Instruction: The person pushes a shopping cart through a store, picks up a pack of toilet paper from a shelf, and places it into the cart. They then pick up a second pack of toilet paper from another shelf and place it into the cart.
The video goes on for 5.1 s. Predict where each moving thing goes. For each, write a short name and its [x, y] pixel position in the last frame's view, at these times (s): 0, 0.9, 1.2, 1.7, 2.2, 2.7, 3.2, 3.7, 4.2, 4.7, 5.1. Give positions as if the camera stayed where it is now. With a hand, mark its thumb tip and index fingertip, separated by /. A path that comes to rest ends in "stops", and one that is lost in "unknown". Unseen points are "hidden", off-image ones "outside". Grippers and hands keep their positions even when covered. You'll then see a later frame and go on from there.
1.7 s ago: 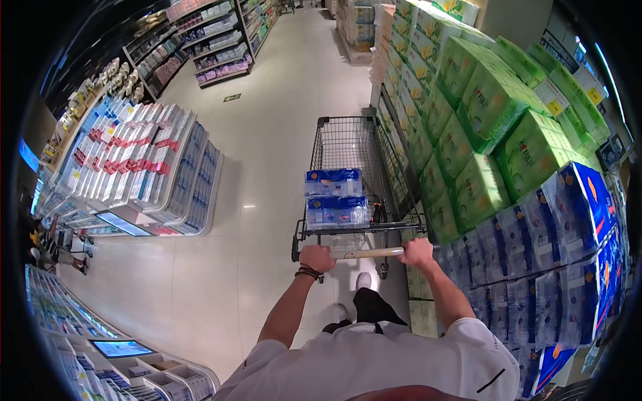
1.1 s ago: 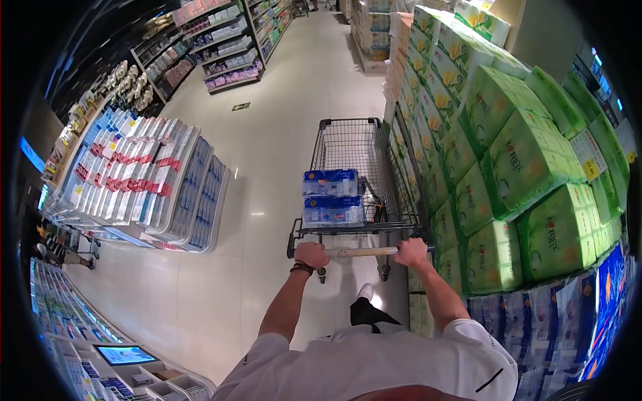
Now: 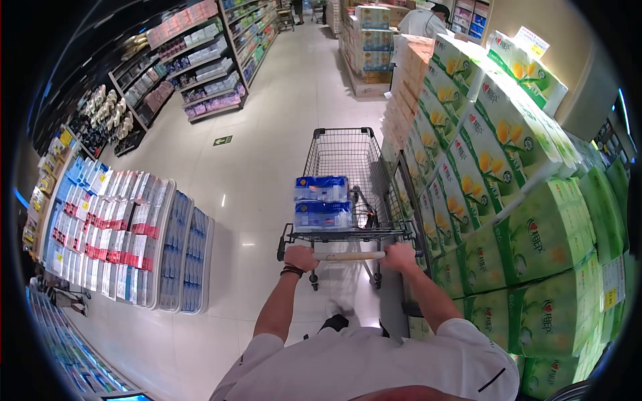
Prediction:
black wire shopping cart: [346, 195] [343, 133] [345, 119] [346, 122] [342, 147] [337, 176] [346, 217] [356, 266] [360, 316] [348, 377] outside
left hand: [314, 261]/[309, 256] [321, 184]/[316, 183] [323, 166]/[317, 166] [321, 170]/[314, 169] [320, 205]/[315, 203] [314, 243]/[309, 240] [311, 286]/[304, 283] [319, 334]/[312, 331] [321, 371]/[315, 364] outside outside
right hand: [381, 260]/[387, 255] [378, 178]/[383, 176] [375, 159]/[380, 159] [374, 161]/[379, 161] [378, 198]/[385, 195] [381, 236]/[386, 233] [381, 283]/[386, 278] [393, 332]/[397, 327] [391, 371]/[397, 365] outside outside

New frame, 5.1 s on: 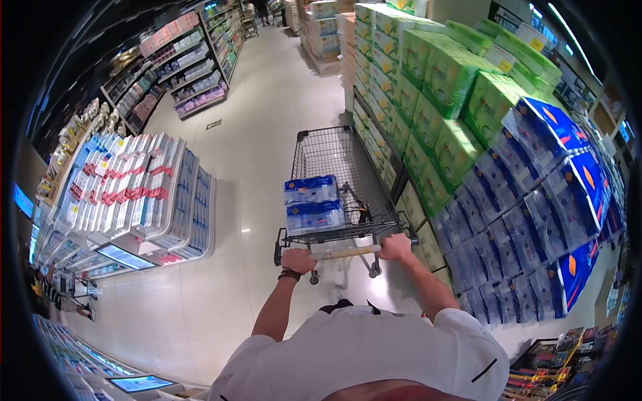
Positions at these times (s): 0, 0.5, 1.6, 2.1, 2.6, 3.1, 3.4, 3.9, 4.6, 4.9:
black wire shopping cart: [334, 192] [347, 252] [372, 378] outside outside outside outside outside outside outside
left hand: [314, 260]/[306, 258] [322, 325]/[314, 322] outside outside outside outside outside outside outside outside
right hand: [379, 252]/[385, 248] [393, 315]/[397, 308] outside outside outside outside outside outside outside outside

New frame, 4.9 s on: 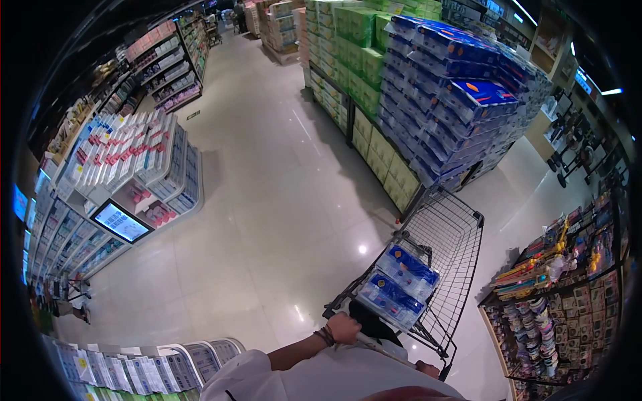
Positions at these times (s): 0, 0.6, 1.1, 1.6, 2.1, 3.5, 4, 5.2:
black wire shopping cart: [421, 273] [437, 277] [443, 272] [459, 256] [491, 235] [516, 183] [516, 169] [532, 160]
left hand: [352, 336]/[351, 330] [361, 329]/[361, 325] [368, 320]/[366, 315] [388, 296]/[387, 292] [433, 262]/[431, 257] [480, 196]/[477, 195] [487, 182]/[484, 179] [509, 170]/[508, 168]
right hand: [410, 370]/[417, 368] [411, 366]/[419, 365] [414, 364]/[422, 363] [429, 343]/[434, 346] [467, 309]/[470, 314] [509, 235]/[512, 240] [513, 219]/[517, 223] [534, 201]/[536, 203]

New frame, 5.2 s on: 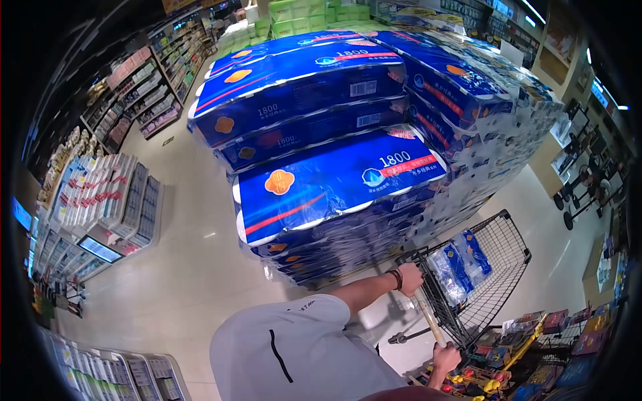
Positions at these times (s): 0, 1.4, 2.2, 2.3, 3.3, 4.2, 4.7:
black wire shopping cart: [473, 271] [537, 221] [553, 207] [557, 204] [559, 180] [540, 146] [528, 130]
left hand: [409, 291]/[410, 285] [497, 234]/[495, 230] [523, 223]/[520, 220] [529, 220]/[526, 216] [551, 210]/[548, 209] [549, 180]/[546, 181] [539, 160]/[535, 161]
right hand: [441, 346]/[447, 347] [517, 279]/[519, 284] [543, 259]/[546, 263] [549, 253]/[552, 257] [567, 227]/[569, 229] [560, 183]/[561, 183] [549, 157]/[549, 156]

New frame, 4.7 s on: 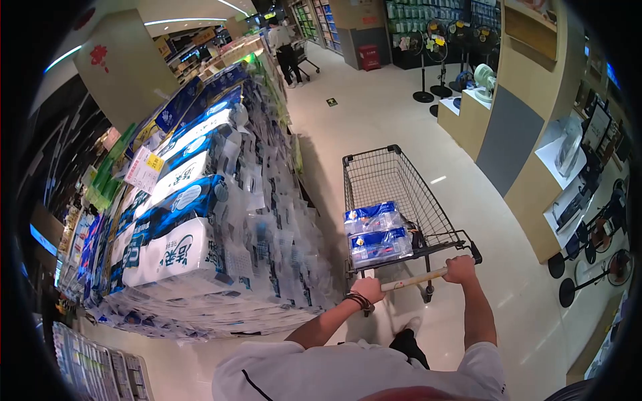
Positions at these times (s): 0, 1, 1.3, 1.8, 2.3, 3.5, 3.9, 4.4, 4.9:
black wire shopping cart: [393, 216] [370, 174] [359, 157] [342, 143] [333, 136] [308, 112] stops
blue and white C&S toilet paper pack: [204, 127] [204, 127] [204, 127] [204, 127] [204, 127] [206, 125] [242, 123] [234, 145] [250, 144]
left hand: [383, 293]/[375, 291] [365, 231]/[357, 232] [354, 208]/[346, 209] [345, 181]/[334, 170] [332, 242]/[331, 244] [246, 120]/[230, 123] [288, 108]/[264, 140] [304, 139]/[279, 165] [311, 163]/[288, 195]
right hand: [447, 273]/[453, 269] [418, 211]/[421, 204] [404, 189]/[408, 184] [385, 161]/[388, 159] [377, 155]/[378, 158] [236, 98]/[222, 96] [288, 91]/[272, 105] [294, 114]/[273, 129] [269, 106]/[253, 129]

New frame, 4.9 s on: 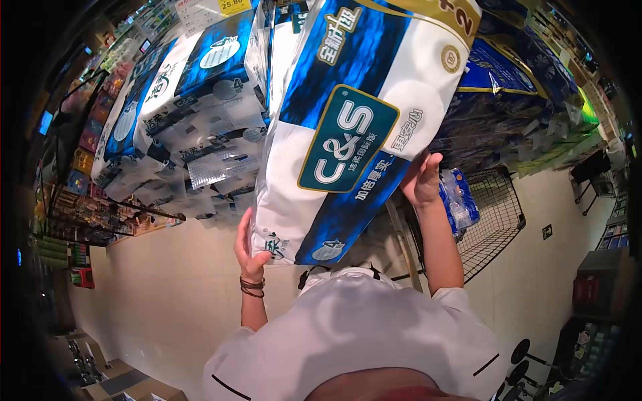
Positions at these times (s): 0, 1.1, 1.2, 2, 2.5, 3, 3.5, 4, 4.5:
blue and white C&S toilet paper pack: [359, 125] [367, 202] [370, 206] [355, 95] [351, 95] [348, 90] [350, 89] [404, 215] [460, 198]
left hand: [269, 252]/[250, 209] [186, 172]/[218, 170] [188, 170]/[220, 164] [204, 178]/[217, 173] [193, 179]/[214, 167] [195, 176]/[218, 162] [193, 180]/[216, 164] [276, 225]/[289, 184] [472, 217]/[473, 157]
right hand: [442, 157]/[402, 122] [531, 206]/[523, 167] [548, 188]/[533, 154] [532, 56]/[532, 52] [533, 56]/[512, 47] [533, 56]/[508, 44] [534, 58]/[509, 45] [549, 172]/[542, 151] [504, 220]/[494, 207]

